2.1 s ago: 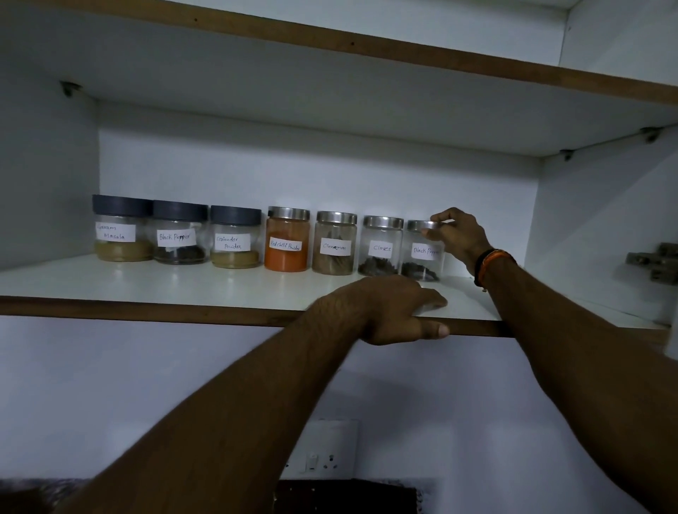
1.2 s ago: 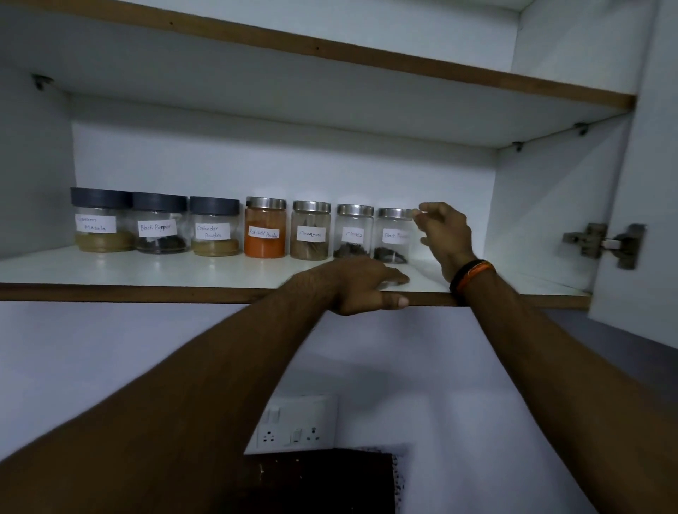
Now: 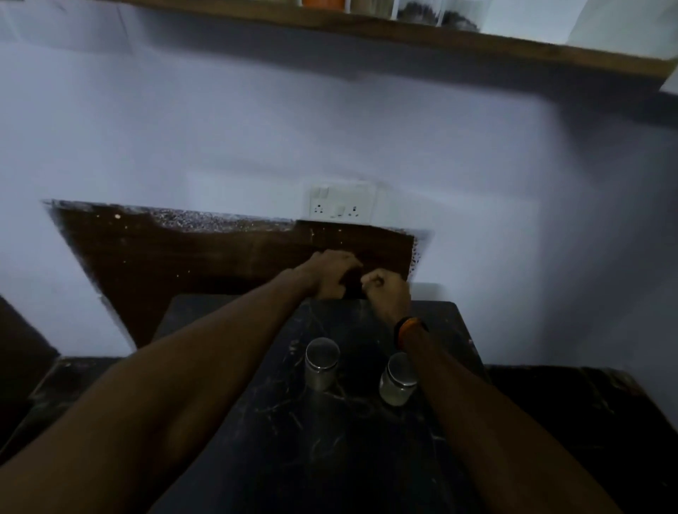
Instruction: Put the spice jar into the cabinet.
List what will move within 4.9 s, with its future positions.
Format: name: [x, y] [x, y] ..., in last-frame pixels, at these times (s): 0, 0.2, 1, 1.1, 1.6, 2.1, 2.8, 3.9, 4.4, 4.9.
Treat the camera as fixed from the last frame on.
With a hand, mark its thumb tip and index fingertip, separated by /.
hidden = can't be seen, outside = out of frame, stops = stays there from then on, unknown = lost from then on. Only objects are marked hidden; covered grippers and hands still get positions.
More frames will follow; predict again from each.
steel-lidded cinnamon jar: [321, 364] [321, 364] [312, 361] [313, 363] [329, 371] [365, 319] [398, 283] [501, 108] outside outside
left hand: [344, 288]/[359, 262] [326, 332]/[333, 310] [291, 382]/[296, 350] [289, 383]/[296, 350] [301, 361]/[314, 367] [344, 326]/[355, 329] [388, 305]/[380, 274] [490, 147]/[471, 81] [561, 25]/outside [535, 51]/[517, 31]
right hand: [368, 285]/[361, 284] [342, 333]/[343, 324] [303, 370]/[315, 338] [303, 368]/[314, 339] [334, 369]/[337, 334] [380, 313]/[378, 290] [421, 263]/[407, 257] [540, 63]/[536, 49] outside outside

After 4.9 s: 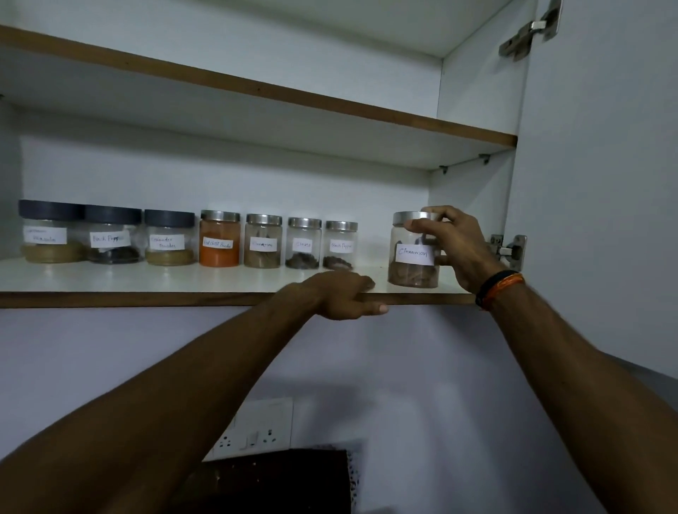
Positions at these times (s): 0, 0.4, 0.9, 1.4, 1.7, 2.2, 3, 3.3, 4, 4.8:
steel-lidded cinnamon jar: [414, 249] [400, 251] [377, 249] stops
left hand: [386, 303]/[372, 282] [386, 298]/[377, 281] [387, 297]/[374, 285] [386, 296]/[377, 278] [386, 296]/[377, 278] [386, 296]/[379, 278] [369, 361]/[381, 301] outside/[373, 509] outside outside
right hand: [409, 224]/[418, 218] [393, 229]/[404, 224] [372, 232]/[383, 226] [370, 233]/[377, 225] [370, 233]/[377, 224] [385, 230]/[385, 226] [382, 421]/[372, 416] outside outside outside

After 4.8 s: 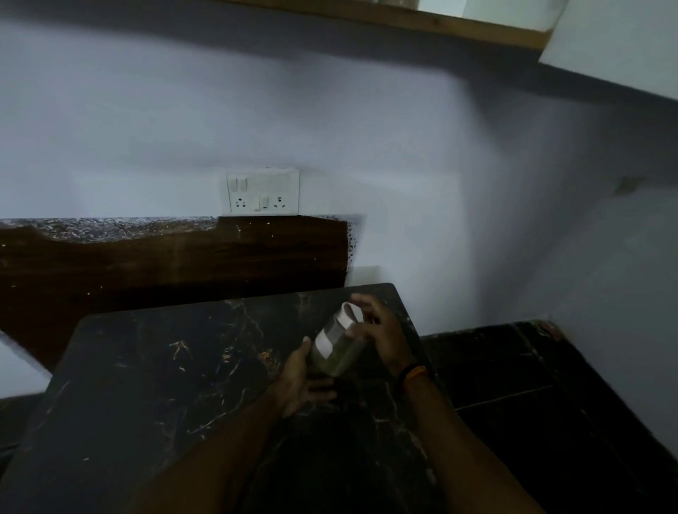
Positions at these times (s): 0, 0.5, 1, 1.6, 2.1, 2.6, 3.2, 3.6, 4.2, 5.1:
steel-lidded fennel jar: [339, 340] [370, 265] [406, 167] outside outside outside outside outside outside outside
left hand: [310, 338]/[330, 351] [354, 278]/[365, 275] [386, 192]/[388, 183] [457, 35]/[459, 32] outside [455, 18]/[435, 22] [458, 26]/[450, 9] stops
right hand: [346, 328]/[350, 298] [386, 239]/[377, 225] [416, 120]/[408, 122] outside outside outside outside outside outside outside

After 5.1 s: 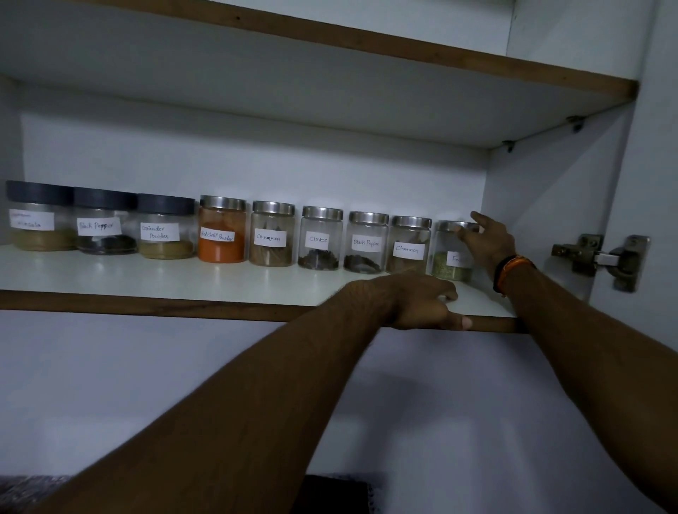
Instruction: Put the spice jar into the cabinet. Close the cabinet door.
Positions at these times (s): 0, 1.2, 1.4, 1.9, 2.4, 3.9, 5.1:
left hand: [467, 315]/[453, 291] [245, 402]/[279, 322] [42, 397]/[110, 325] unknown
right hand: [456, 227]/[472, 216] [275, 253]/[273, 254] [117, 231]/[120, 226] unknown

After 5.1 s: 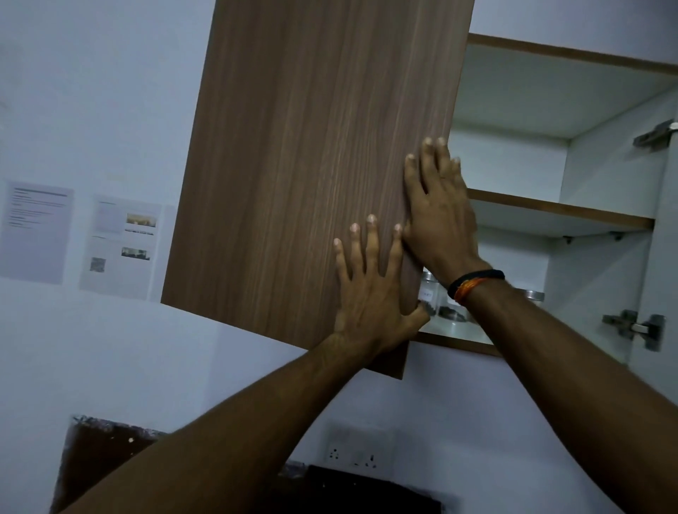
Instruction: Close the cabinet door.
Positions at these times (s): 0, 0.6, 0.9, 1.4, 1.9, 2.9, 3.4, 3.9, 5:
wood-grain cabinet door with white inside: [316, 164] [310, 185] [308, 194] [309, 202] [323, 201] stops
wood-grain cabinet door with white inside: [659, 276] [659, 276] [659, 276] [659, 276] [659, 276] outside outside outside [614, 217]
left hand: [429, 303]/[391, 229] [419, 306]/[388, 242] [410, 309]/[386, 247] [408, 304]/[384, 249] [439, 333]/[439, 273] unknown
right hand: [401, 214]/[415, 153] [396, 223]/[409, 180] [396, 228]/[407, 191] [398, 228]/[406, 195] [499, 260]/[487, 220] outside outside outside [484, 244]/[525, 194]

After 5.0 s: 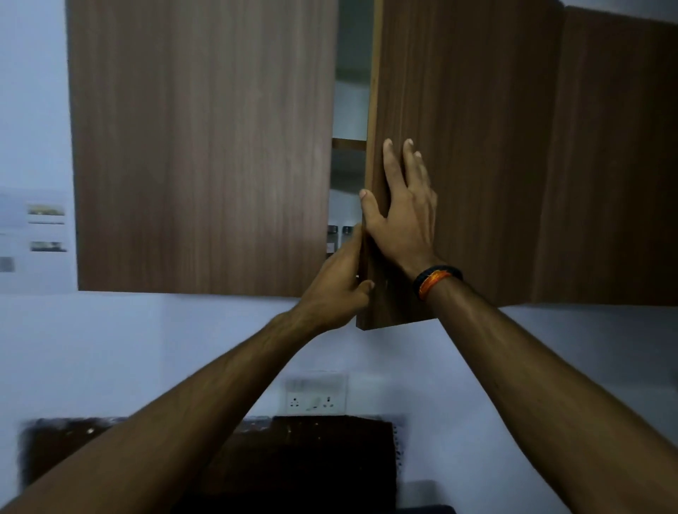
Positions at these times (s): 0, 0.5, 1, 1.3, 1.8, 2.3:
wood-grain cabinet door with white inside: [461, 154] [454, 170] [445, 186] [445, 183] [439, 186] [439, 186]
left hand: [370, 282]/[372, 221] [346, 285]/[337, 230] [333, 285]/[333, 230] stops
right hand: [364, 190]/[393, 140] [343, 218]/[358, 178] [344, 244]/[351, 203] [344, 259]/[350, 213] [343, 263]/[349, 215] [358, 303]/[354, 288]

